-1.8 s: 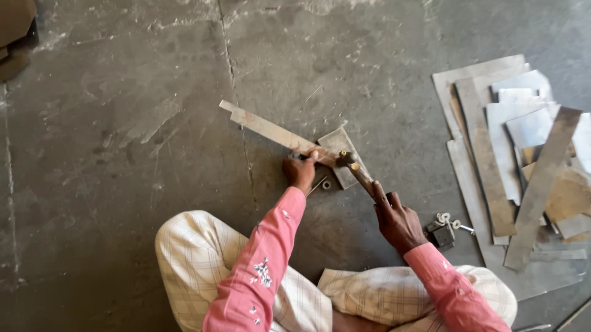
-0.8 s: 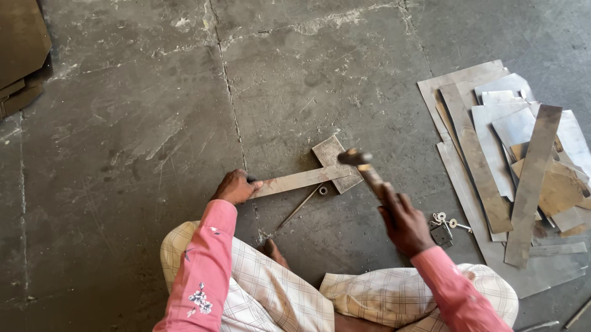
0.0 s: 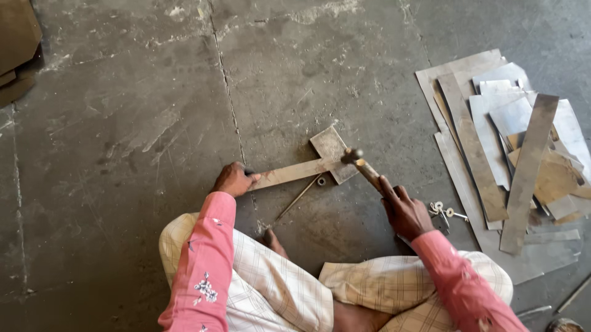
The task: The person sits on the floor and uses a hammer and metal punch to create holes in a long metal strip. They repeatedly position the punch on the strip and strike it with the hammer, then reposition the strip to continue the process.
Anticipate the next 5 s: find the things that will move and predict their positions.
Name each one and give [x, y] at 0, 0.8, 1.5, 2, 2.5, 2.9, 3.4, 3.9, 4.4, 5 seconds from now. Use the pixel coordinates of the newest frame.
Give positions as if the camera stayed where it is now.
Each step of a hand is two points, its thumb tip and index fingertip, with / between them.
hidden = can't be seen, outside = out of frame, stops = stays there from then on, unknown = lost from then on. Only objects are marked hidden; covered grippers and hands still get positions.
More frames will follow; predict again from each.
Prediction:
ball-peen hammer with wooden handle: [377, 183] [398, 231] [398, 231] [398, 231] [398, 231] [398, 231] [398, 231] [397, 242] [434, 235] [488, 296]
notched metal strip with red stains: [288, 173] [260, 125] [264, 129] [263, 127] [261, 129] [265, 132] [264, 139] stops
thin metal punch: [298, 197] [298, 197] [298, 197] [298, 197] [298, 197] [303, 196] [296, 185] [286, 168] [291, 179] [291, 188]
small round metal nut: [321, 182] [321, 182] [321, 182] [325, 178] [293, 189] stops
left hand: [259, 179]/[244, 176] [276, 158]/[272, 156] [279, 156]/[276, 155] [279, 156]/[276, 154] [278, 157]/[272, 163] [279, 161]/[271, 165] [305, 204]/[304, 200] [298, 175]/[296, 172] [296, 178]/[298, 178] [295, 186]/[298, 180]
right hand: [386, 202]/[387, 176] [319, 195]/[324, 184] [326, 185]/[339, 181] [329, 184]/[330, 173] [297, 197]/[316, 193] [305, 195]/[314, 198] [314, 194]/[313, 190] [392, 242]/[408, 239] [414, 262]/[417, 252] [389, 249]/[398, 236]

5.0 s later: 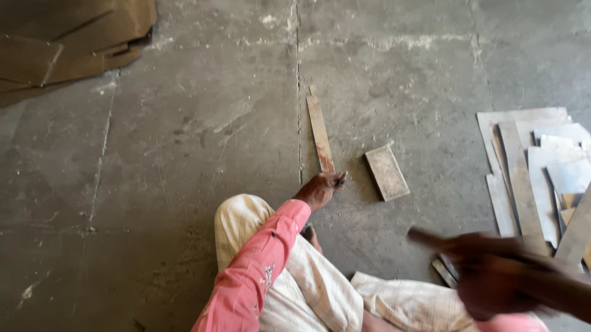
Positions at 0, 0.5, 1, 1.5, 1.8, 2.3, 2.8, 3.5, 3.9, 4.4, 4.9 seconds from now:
ball-peen hammer with wooden handle: [526, 269] [404, 245] [388, 247] [388, 247] [388, 247] [388, 247] [386, 226] [412, 207] [402, 218] [408, 266] [421, 191]
notched metal strip with red stains: [320, 138] [320, 138] [365, 156] [349, 138] [345, 130] [347, 132] [345, 133] [345, 133] [345, 133] [345, 133] [320, 116]
thin metal punch: [340, 179] [327, 160] [335, 148] [298, 140] [309, 132] [341, 146] [343, 149] [340, 181] [339, 179] [318, 152] hidden
left hand: [338, 183]/[343, 178] [330, 166]/[327, 169] [323, 162]/[323, 156] [310, 140]/[310, 141] [326, 152]/[321, 149] [344, 167]/[345, 162] [346, 170]/[347, 168] [341, 180]/[346, 178] [339, 183]/[341, 177] [327, 163]/[316, 159] [353, 142]/[347, 139]
right hand: [424, 248]/[436, 239] [398, 272]/[401, 267] [403, 230]/[412, 218] [348, 168]/[348, 169] [344, 165]/[349, 162] [346, 166]/[353, 164] [387, 278]/[388, 277] [426, 248]/[434, 247] [412, 253]/[418, 249] [397, 292]/[395, 290] [403, 260]/[408, 262]

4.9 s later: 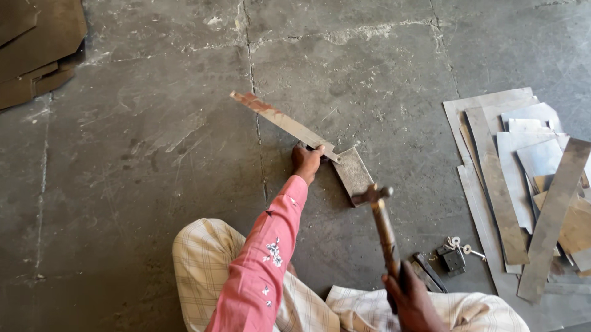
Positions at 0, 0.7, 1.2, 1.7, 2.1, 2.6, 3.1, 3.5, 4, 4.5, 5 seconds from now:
ball-peen hammer with wooden handle: [389, 247] [463, 189] [378, 186] [397, 192] [419, 218] [385, 194] [400, 183] [393, 184] [412, 237] [415, 279] [415, 279]
notched metal strip with red stains: [285, 124] [290, 125] [291, 127] [294, 118] [317, 173] [312, 171] [314, 170] [312, 164] [315, 170] [510, 256] outside
left hand: [323, 147]/[317, 145] [326, 147]/[319, 147] [326, 148]/[319, 147] [316, 155]/[307, 146] [290, 187]/[275, 178] [286, 185]/[268, 179] [286, 182]/[268, 177] [285, 182]/[264, 176] [288, 185]/[276, 178] [356, 250]/[358, 244] [293, 208]/[291, 203]
right hand: [385, 275]/[390, 276] [402, 203]/[399, 210] [383, 211]/[392, 210] [390, 218]/[402, 216] [408, 237]/[418, 237] [388, 213]/[396, 212] [390, 201]/[403, 202] [387, 204]/[400, 205] [401, 232]/[406, 239] [477, 299]/[471, 302] [537, 283]/[562, 292]

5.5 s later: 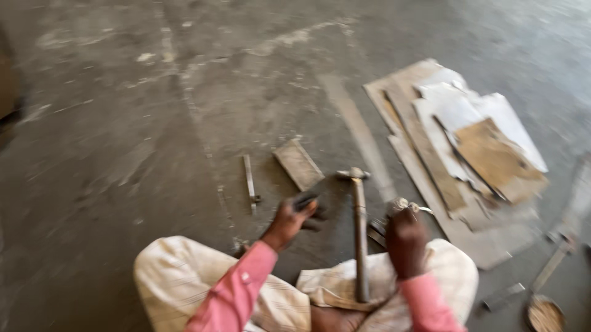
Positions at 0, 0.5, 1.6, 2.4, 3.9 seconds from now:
ball-peen hammer with wooden handle: [360, 232] [364, 227] [321, 175] [341, 257] [330, 185]
long rusty rectangular metal strip: [362, 140] [270, 147] [279, 149] [237, 169] [224, 163]
left hand: [308, 203]/[312, 197] [277, 149]/[274, 144] [283, 153]/[276, 154] [242, 175]/[238, 170] [237, 167]/[228, 164]
right hand: [395, 217]/[394, 212] [357, 229]/[366, 224] [330, 197]/[329, 172] [341, 249]/[340, 237] [339, 203]/[339, 180]

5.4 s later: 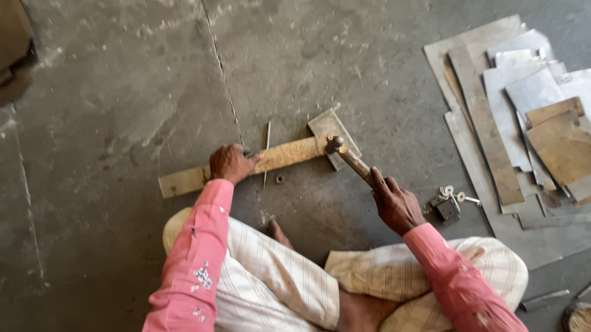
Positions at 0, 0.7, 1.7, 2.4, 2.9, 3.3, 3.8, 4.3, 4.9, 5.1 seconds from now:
ball-peen hammer with wooden handle: [368, 175] [372, 242] stops
long rusty rectangular metal strip: [248, 163] [252, 91] [331, 185] [314, 179] [296, 176] [287, 174] [308, 181] [325, 179] [287, 136] [306, 133]
rectangular steel block: [334, 138] [334, 138] [334, 138] [334, 138] [334, 138] [334, 138] [334, 138] [334, 138] [343, 152] [389, 163]
left hand: [264, 159]/[246, 154] [253, 134]/[244, 136] [257, 170]/[256, 162] [265, 163]/[279, 156] [303, 180]/[301, 177] [321, 187]/[318, 180] [276, 170]/[265, 159] [241, 163]/[242, 154] [191, 163]/[217, 147] [207, 159]/[227, 144]
right hand: [374, 196]/[376, 170] [370, 239]/[372, 215] [406, 198]/[413, 204] [413, 192]/[398, 195] [391, 199]/[386, 194] [390, 198]/[365, 194] [404, 199]/[391, 197] [408, 190]/[402, 189] [336, 175]/[358, 149] [376, 187]/[397, 169]

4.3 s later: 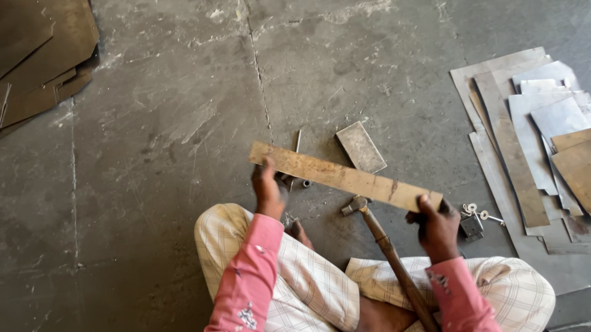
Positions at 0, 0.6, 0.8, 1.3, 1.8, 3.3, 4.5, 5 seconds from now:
ball-peen hammer with wooden handle: [389, 251] [389, 251] [389, 251] [389, 251] [389, 251] [388, 226] [387, 223] [373, 241]
long rusty rectangular metal strip: [346, 179] [314, 138] [331, 137] [369, 132] [369, 133] [379, 137] [379, 137] [324, 149]
thin metal punch: [297, 149] [297, 149] [297, 149] [297, 149] [297, 149] [300, 142] [308, 149] [245, 146]
small round metal nut: [307, 184] [307, 184] [307, 184] [306, 162] hidden hidden hidden hidden
rectangular steel block: [361, 148] [362, 159] [406, 173] [444, 193] stops
left hand: [271, 159]/[272, 152] [224, 158]/[248, 146] [238, 156]/[257, 145] [301, 147]/[303, 143] [301, 151]/[299, 148] [313, 148]/[311, 143] [316, 150]/[315, 149] [253, 149]/[253, 142]
right hand: [425, 196]/[419, 196] [355, 180]/[378, 157] [394, 194]/[415, 179] [307, 199]/[314, 169] [303, 183]/[310, 157] [388, 259]/[391, 249] [387, 252]/[387, 245] [364, 157]/[355, 160]

